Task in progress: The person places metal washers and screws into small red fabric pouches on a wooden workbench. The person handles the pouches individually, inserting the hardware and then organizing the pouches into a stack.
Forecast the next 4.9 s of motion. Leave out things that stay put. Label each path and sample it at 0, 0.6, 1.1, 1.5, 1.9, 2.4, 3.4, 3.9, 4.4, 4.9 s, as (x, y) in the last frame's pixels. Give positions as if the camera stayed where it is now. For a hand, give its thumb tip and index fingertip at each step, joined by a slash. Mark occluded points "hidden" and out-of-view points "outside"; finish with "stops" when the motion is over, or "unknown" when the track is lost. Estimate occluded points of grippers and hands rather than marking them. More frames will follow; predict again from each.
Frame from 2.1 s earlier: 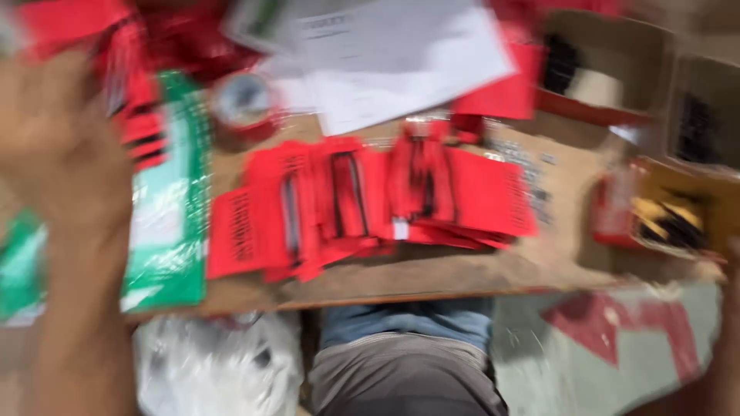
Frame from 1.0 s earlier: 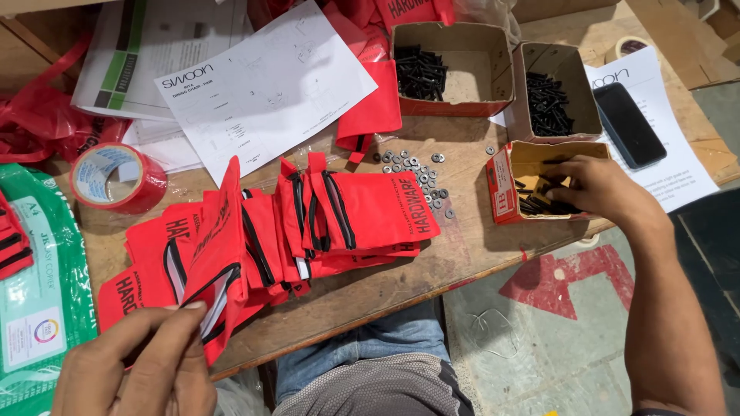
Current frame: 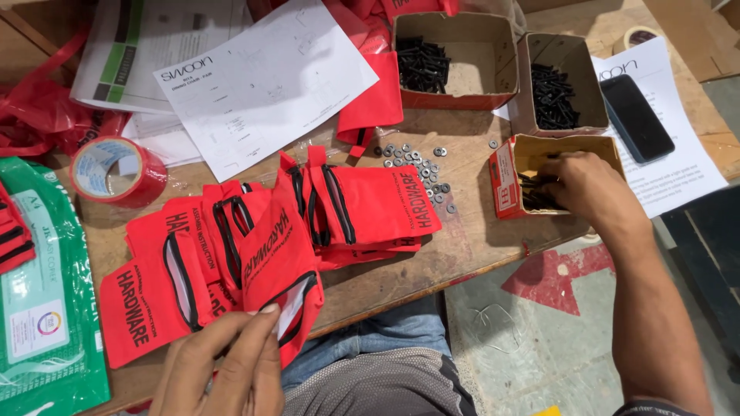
red fabric zip pouch: (281, 266) (275, 257) (271, 248) (239, 243) (241, 221) (303, 239) (400, 185) (388, 198) stops
bunch of long black screws: hidden (580, 168) (330, 296) hidden hidden hidden hidden hidden hidden hidden
bunch of long black screws: hidden hidden hidden hidden hidden hidden hidden hidden (555, 166) (437, 239)
left hand: (266, 322)/(267, 307) (267, 315)/(264, 296) (264, 318)/(256, 279) (264, 313)/(252, 271) (251, 280)/(246, 228) (226, 288)/(222, 231) (151, 283)/(129, 260) (107, 322)/(101, 309) (134, 316)/(124, 302) (352, 325)/(331, 280)
right hand: (549, 189)/(541, 175) (570, 176)/(573, 164) (345, 299)/(345, 285) (308, 284)/(277, 282) (306, 257)/(280, 246) (299, 267)/(270, 224) (387, 234)/(379, 204) (558, 173)/(560, 151) (553, 171)/(550, 151) (464, 225)/(462, 214)

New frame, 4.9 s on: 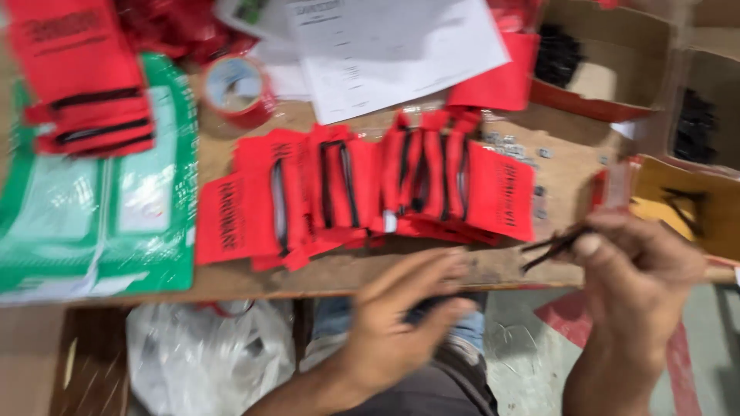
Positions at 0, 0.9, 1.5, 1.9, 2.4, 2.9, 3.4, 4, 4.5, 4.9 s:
red fabric zip pouch: (75, 52) (75, 52) (75, 52) (93, 62) (71, 46) (283, 210) (330, 213) (382, 241) (553, 135) (517, 192)
bunch of long black screws: (555, 246) (470, 255) (488, 251) (477, 253) (481, 256) (337, 234) hidden hidden hidden hidden
left hand: (460, 303)/(452, 253) (381, 256)/(375, 232) (92, 84)/(95, 83) (92, 90)/(93, 87) (43, 62)/(47, 56) (273, 227)/(252, 244) (323, 247)/(301, 254) (335, 244)/(314, 257) (244, 232)/(270, 196) (212, 258)/(215, 244)
right hand: (595, 241)/(597, 229) (500, 258)/(506, 243) (514, 254)/(522, 240) (503, 253)/(506, 235) (515, 264)/(522, 251) (381, 233)/(382, 225) (374, 251)/(347, 235) (400, 244)/(367, 194) (557, 200)/(573, 180) (622, 236)/(626, 211)

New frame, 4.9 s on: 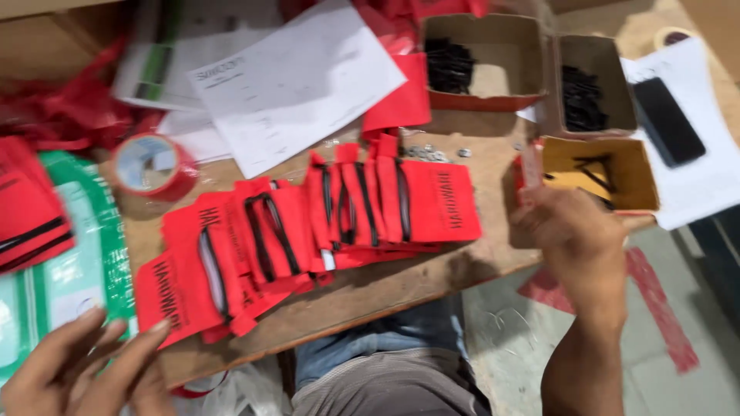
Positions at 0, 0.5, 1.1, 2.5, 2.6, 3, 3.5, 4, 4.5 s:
red fabric zip pouch: (23, 199) (23, 199) (23, 199) (23, 199) (23, 199) outside (225, 245) (327, 247) (332, 248)
bunch of long black screws: hidden hidden hidden (419, 289) (424, 284) (431, 283) (427, 293) (362, 278) hidden
left hand: (144, 346)/(142, 331) (179, 325)/(175, 318) (232, 322)/(232, 311) (186, 303)/(178, 266) (53, 259)/(53, 231) outside (202, 302)/(180, 286) (305, 302)/(305, 282) (297, 291)/(296, 260)
right hand: (534, 217)/(529, 195) (594, 183)/(593, 163) (614, 171)/(617, 152) (438, 284)/(432, 272) (445, 271)/(439, 261) (447, 272)/(437, 262) (457, 284)/(460, 274) (397, 283)/(381, 266) (362, 274)/(353, 246)

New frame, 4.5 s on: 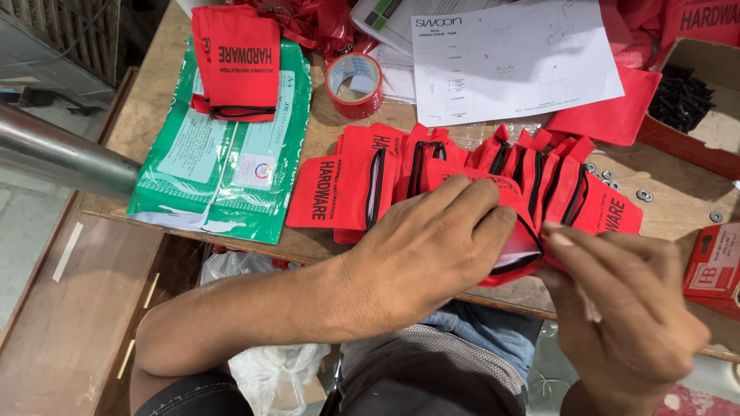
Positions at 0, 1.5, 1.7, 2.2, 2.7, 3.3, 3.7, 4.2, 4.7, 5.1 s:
red fabric zip pouch: (506, 225) (617, 228) stops
red fabric zip pouch: (237, 60) (237, 60) (237, 60) (237, 60) (237, 60) (237, 60) (237, 60) (237, 60) (237, 60) (250, 81)
bunch of long black screws: hidden hidden hidden hidden outside (539, 290) (533, 292) (515, 289) (514, 300) (514, 302)
left hand: (474, 244)/(493, 216) (350, 234)/(339, 201) (368, 234)/(351, 205) (389, 240)/(379, 204) (418, 254)/(415, 227) (517, 299)/(526, 286) (512, 298)/(523, 284) (474, 283)/(491, 270) (238, 104)/(249, 86) (224, 110)/(228, 102)
right hand: (532, 260)/(553, 230) outside outside outside outside (563, 300)/(580, 268) (552, 299)/(564, 269) (548, 290)/(552, 271) (549, 303)/(549, 288) (547, 301)/(547, 290)

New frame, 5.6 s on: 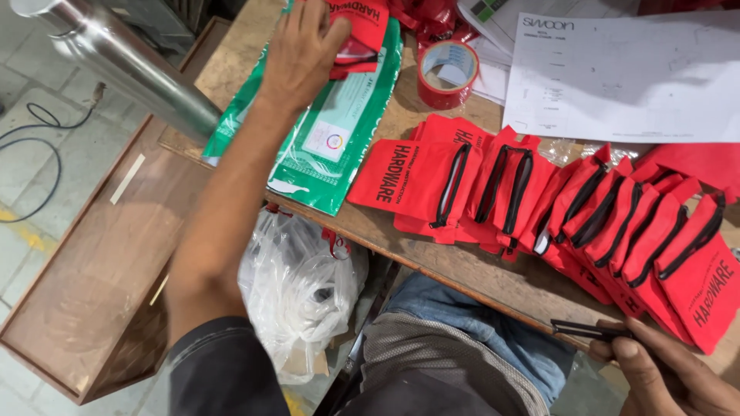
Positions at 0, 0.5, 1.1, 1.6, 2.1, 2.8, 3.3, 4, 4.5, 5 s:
red fabric zip pouch: (356, 35) (492, 179) (573, 243) (573, 235) (594, 291) outside (711, 258) (680, 268) stops
bunch of long black screws: (587, 330) (622, 289) (598, 270) hidden hidden hidden hidden hidden hidden hidden
left hand: (329, 38)/(337, 33) (486, 176)/(497, 158) (547, 246)/(568, 220) (583, 291)/(608, 261) (610, 308)/(614, 281) (690, 405)/outside (572, 316)/(652, 313) (482, 263)/(493, 254) (486, 265)/(496, 255) (487, 269)/(497, 258)
right hand: (632, 342)/(634, 327) (661, 321)/(695, 301) (667, 332)/(655, 294) (619, 305)/(617, 282) (627, 327)/(668, 293) outside/(732, 352) (733, 313)/outside outside outside outside

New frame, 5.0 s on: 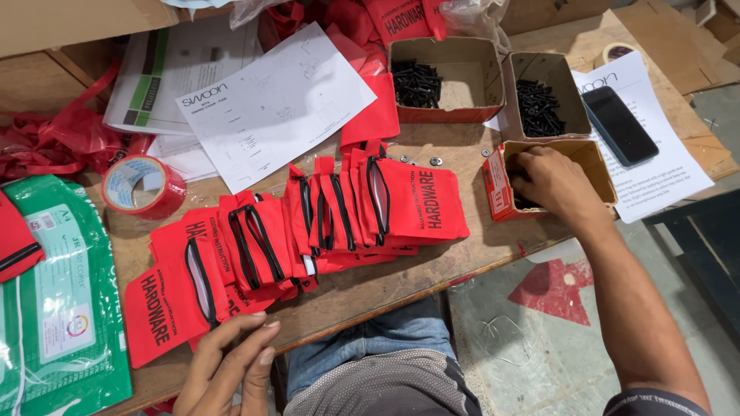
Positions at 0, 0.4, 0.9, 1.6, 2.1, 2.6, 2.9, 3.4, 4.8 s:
red fabric zip pouch: (14, 237) (14, 237) (14, 237) (14, 237) (14, 237) outside outside outside (240, 239)
bunch of long black screws: hidden hidden (542, 178) (337, 318) (340, 320) (386, 291) (378, 297) (368, 313) (388, 310)
left hand: (269, 342)/(270, 326) (275, 348)/(274, 327) (337, 348)/(334, 318) (286, 347)/(288, 327) (269, 379)/(267, 375) outside outside outside (218, 297)/(205, 262)
right hand: (516, 181)/(516, 164) (522, 180)/(521, 157) (538, 200)/(540, 187) (373, 312)/(368, 292) (383, 290)/(374, 281) (405, 285)/(402, 274) (397, 296)/(393, 285) (389, 312)/(384, 301) (408, 320)/(404, 305)

